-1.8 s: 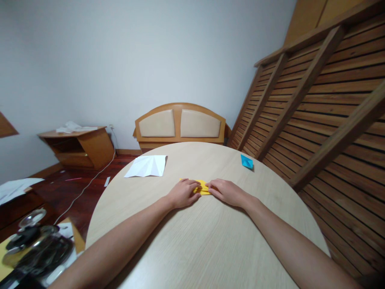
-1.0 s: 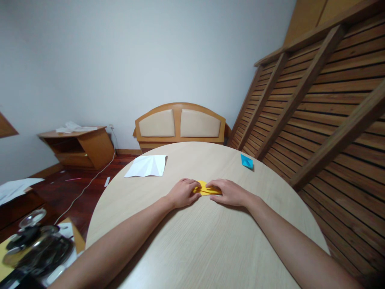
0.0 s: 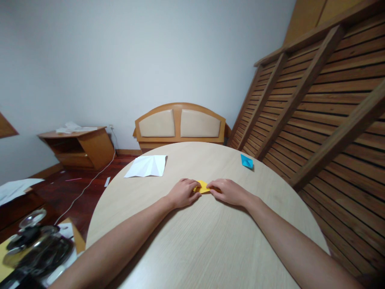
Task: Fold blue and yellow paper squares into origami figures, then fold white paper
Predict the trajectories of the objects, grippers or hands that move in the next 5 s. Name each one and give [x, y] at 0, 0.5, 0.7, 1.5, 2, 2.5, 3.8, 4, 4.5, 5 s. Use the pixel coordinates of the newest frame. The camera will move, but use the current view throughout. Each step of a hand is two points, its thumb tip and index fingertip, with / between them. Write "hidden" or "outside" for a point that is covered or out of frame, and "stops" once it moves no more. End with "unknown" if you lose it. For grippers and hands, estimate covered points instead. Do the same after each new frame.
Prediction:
yellow origami paper: [203, 187] [203, 187] [202, 187] [203, 188] [204, 189] [203, 196] [204, 196] [205, 195] [206, 193] [206, 192]
left hand: [202, 195]/[202, 189] [199, 191]/[200, 190] [199, 190]/[199, 190] [201, 191]/[199, 193] [198, 190]/[199, 191] [194, 191]/[202, 193] [204, 206]/[206, 194] [200, 202]/[206, 195] [201, 199]/[205, 196] [201, 197]/[205, 194]

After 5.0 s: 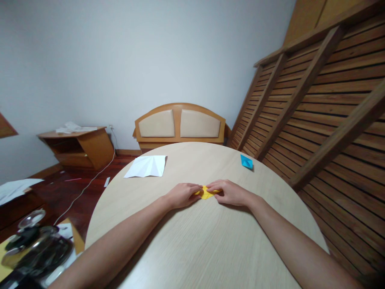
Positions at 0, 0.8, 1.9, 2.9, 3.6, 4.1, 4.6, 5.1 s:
left hand: [200, 197]/[204, 194] [201, 195]/[205, 193] [198, 191]/[199, 192] [198, 189]/[199, 190] [196, 190]/[200, 189] [197, 188]/[196, 191] [199, 191]/[202, 193] [201, 193]/[204, 192]
right hand: [217, 196]/[204, 194] [214, 195]/[205, 193] [208, 190]/[204, 191] [208, 193]/[200, 185] [208, 193]/[200, 186] [206, 194]/[199, 184] [207, 191]/[203, 188] [205, 193]/[199, 187]

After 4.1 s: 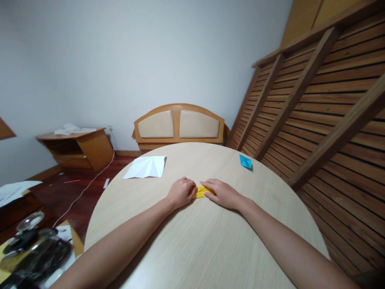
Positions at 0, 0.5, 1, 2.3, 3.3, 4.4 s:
left hand: [196, 188]/[194, 191] [198, 192]/[200, 193] [199, 193]/[203, 192] [201, 197]/[202, 197] [200, 193]/[201, 194] [197, 190]/[199, 192]
right hand: [205, 194]/[198, 184] [206, 191]/[201, 188] [204, 193]/[198, 187] [206, 198]/[202, 192] stops

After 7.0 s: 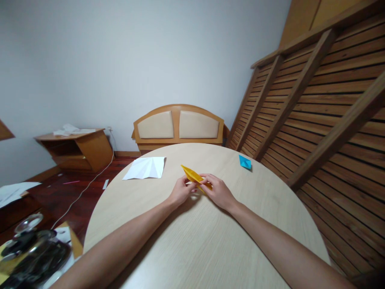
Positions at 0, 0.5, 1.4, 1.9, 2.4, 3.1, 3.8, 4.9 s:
yellow origami paper: [198, 179] [196, 177] [201, 186] [203, 191] [205, 194] [205, 198] [206, 197] [201, 189]
left hand: [201, 182]/[200, 179] [200, 181]/[199, 178] [202, 182]/[202, 180] [205, 187]/[201, 189] [208, 194]/[203, 195] [208, 196]/[204, 200] [209, 194]/[202, 199] [199, 176]/[198, 181]
right hand: [201, 185]/[199, 186] [200, 187]/[196, 184] [201, 182]/[201, 176] [201, 184]/[201, 185] [204, 178]/[203, 179] [207, 175]/[204, 178] [199, 184]/[202, 179] [199, 184]/[197, 181]

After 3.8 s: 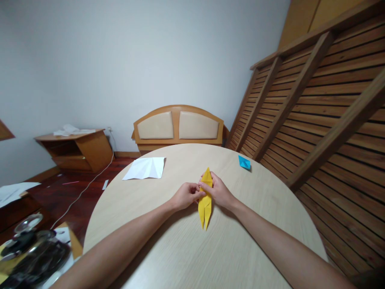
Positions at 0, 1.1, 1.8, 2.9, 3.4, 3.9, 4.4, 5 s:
yellow origami paper: [205, 197] [201, 188] [200, 183] [193, 176] [196, 178] [193, 173] [198, 181] [202, 186]
left hand: [208, 193]/[201, 198] [198, 175]/[197, 181] [202, 181]/[197, 184] [193, 173]/[191, 176] [198, 176]/[195, 180] [194, 172]/[191, 176] [198, 178]/[195, 181] [203, 185]/[200, 186]
right hand: [198, 183]/[201, 179] [199, 184]/[197, 181] [200, 184]/[199, 182] [202, 195]/[201, 191] [196, 190]/[196, 189] [196, 194]/[200, 195] [204, 183]/[205, 180] [202, 185]/[204, 178]

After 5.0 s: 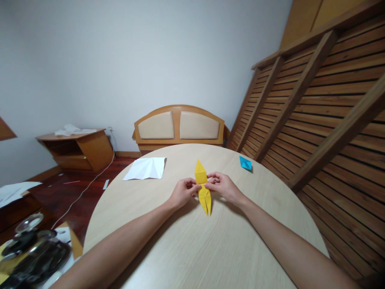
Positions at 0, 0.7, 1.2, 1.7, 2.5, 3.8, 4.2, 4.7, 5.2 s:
yellow origami paper: [203, 187] [203, 186] [203, 185] [202, 183] [204, 185] [204, 178] [205, 179] [202, 177] [203, 176]
right hand: [203, 186]/[205, 179] [205, 184]/[204, 183] [206, 185]/[202, 185] [205, 185]/[204, 177] [204, 183]/[202, 181] [204, 184]/[212, 161] [206, 182]/[211, 163] [205, 183]/[208, 168] [205, 181]/[210, 175]

